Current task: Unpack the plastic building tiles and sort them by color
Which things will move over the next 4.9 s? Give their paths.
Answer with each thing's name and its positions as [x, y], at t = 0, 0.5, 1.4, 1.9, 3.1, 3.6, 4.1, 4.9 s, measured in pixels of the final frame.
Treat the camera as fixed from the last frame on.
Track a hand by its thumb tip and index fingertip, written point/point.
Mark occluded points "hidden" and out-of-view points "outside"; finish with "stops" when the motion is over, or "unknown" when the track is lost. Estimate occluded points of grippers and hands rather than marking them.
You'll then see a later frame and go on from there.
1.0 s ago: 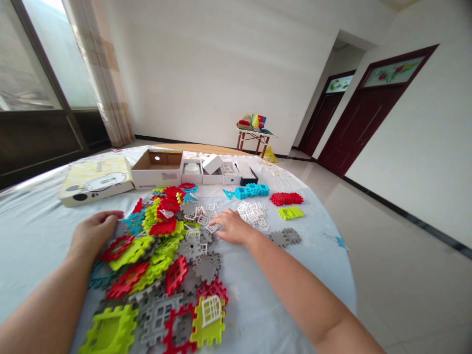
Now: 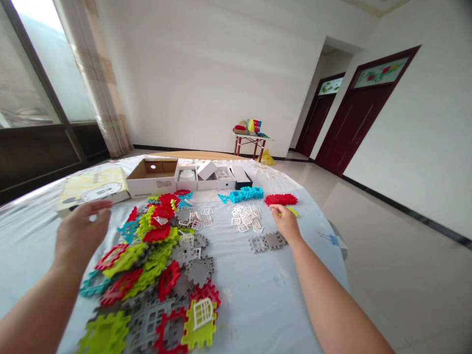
white lattice window piece: hidden hidden hidden hidden hidden [208, 210] [235, 197] hidden

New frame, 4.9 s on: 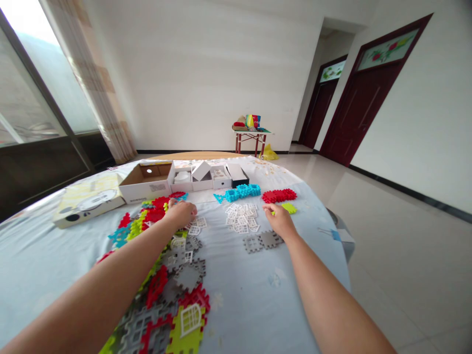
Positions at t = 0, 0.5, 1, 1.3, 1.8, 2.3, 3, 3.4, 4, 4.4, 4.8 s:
white lattice window piece: [198, 220] [215, 213] hidden hidden hidden hidden hidden hidden hidden hidden hidden
solid gray square tile: hidden hidden [192, 244] [192, 244] [192, 244] [192, 244] [219, 242] [272, 228] [267, 239] stops
left hand: [196, 217]/[196, 217] [217, 214]/[215, 216] [208, 205]/[207, 203] [182, 206]/[180, 205] [182, 225]/[183, 211] [211, 220]/[212, 218] [219, 252]/[218, 236] [274, 239]/[270, 223] [267, 221]/[261, 209] [180, 219]/[176, 220] [172, 214]/[174, 213]
right hand: [268, 210]/[262, 208] [268, 210]/[262, 207] [269, 209]/[263, 206] [268, 210]/[263, 207] [268, 210]/[263, 208] [269, 209]/[264, 207] [290, 207]/[286, 205] [292, 210]/[287, 207] [292, 210]/[287, 207] [290, 213]/[286, 210] [289, 214]/[285, 211]

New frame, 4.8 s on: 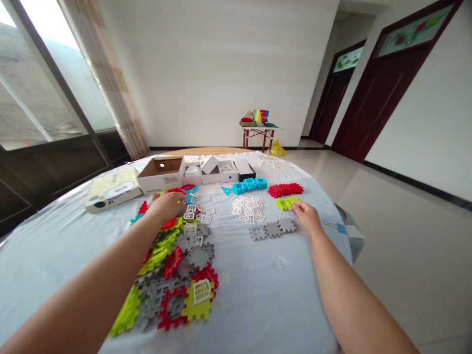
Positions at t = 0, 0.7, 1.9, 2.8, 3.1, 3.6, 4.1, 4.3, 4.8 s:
red plastic tile: hidden hidden hidden [184, 210] [189, 202] [270, 187] [278, 189] hidden hidden
left hand: [184, 203]/[185, 202] [179, 211]/[178, 209] [194, 202]/[189, 196] [188, 215]/[185, 207] [194, 208]/[189, 195] [270, 192]/[265, 181] [276, 182]/[269, 174] [251, 178]/[247, 176] [199, 203]/[200, 200]

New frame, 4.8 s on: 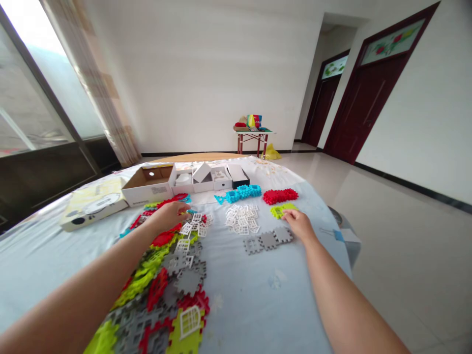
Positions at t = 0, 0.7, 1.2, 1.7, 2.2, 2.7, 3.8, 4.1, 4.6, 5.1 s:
white lattice window piece: [196, 218] [204, 210] hidden hidden hidden hidden hidden hidden hidden hidden
red window tile: hidden hidden hidden hidden hidden [209, 220] [258, 188] [287, 183] [283, 192] hidden
left hand: [189, 215]/[190, 211] [208, 210]/[206, 208] [215, 207]/[214, 206] [209, 221]/[210, 216] [210, 199]/[205, 202] [218, 211]/[213, 209] [261, 196]/[256, 187] [290, 189]/[281, 180] [278, 176]/[271, 173] [220, 202]/[216, 202]

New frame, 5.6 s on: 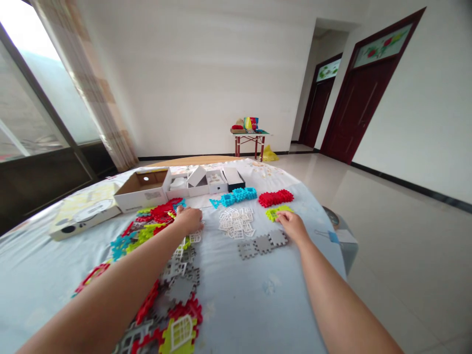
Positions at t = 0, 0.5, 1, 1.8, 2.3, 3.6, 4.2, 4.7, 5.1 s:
white lattice window piece: [199, 225] [226, 196] hidden hidden hidden hidden hidden hidden hidden
gray window tile: hidden hidden [189, 227] [179, 236] [187, 234] [266, 241] stops
gray window tile: hidden hidden hidden hidden hidden hidden [189, 235] [242, 243] [259, 239]
left hand: [203, 227]/[201, 225] [218, 194]/[217, 189] [185, 224]/[192, 221] [184, 245]/[183, 231] [188, 234]/[180, 232] [224, 223]/[219, 217] [195, 240]/[188, 230] [247, 257]/[248, 228] [268, 250]/[266, 231]

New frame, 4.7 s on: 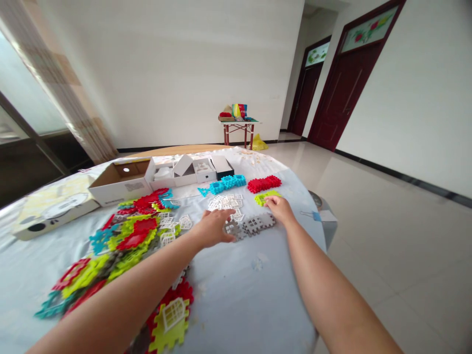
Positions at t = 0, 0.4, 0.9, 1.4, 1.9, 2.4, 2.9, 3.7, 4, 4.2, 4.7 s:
gray window tile: [232, 228] [248, 224] [255, 225] [237, 232] [237, 232] hidden hidden hidden hidden hidden hidden
white lattice window piece: [185, 222] [185, 222] [185, 222] [185, 222] [185, 222] [188, 225] [214, 201] hidden hidden hidden hidden
white lattice window piece: hidden hidden hidden hidden hidden hidden [185, 225] [192, 225] [219, 198] hidden hidden
left hand: [236, 240]/[236, 214] [256, 233]/[254, 215] [270, 227]/[269, 218] [133, 199]/[134, 196] [72, 232]/[79, 231] [81, 234]/[89, 235] [82, 233]/[92, 234] [73, 234]/[85, 233] [72, 234]/[84, 234] [76, 235]/[86, 233] [77, 234]/[89, 233]
right hand: [268, 201]/[264, 200] [268, 200]/[264, 199] [270, 198]/[266, 196] [264, 203]/[260, 202] [263, 201]/[260, 199] [189, 230]/[183, 222] [209, 204]/[206, 196] [190, 230]/[186, 224] [215, 199]/[212, 194] [196, 215]/[190, 213] [189, 235]/[185, 225]

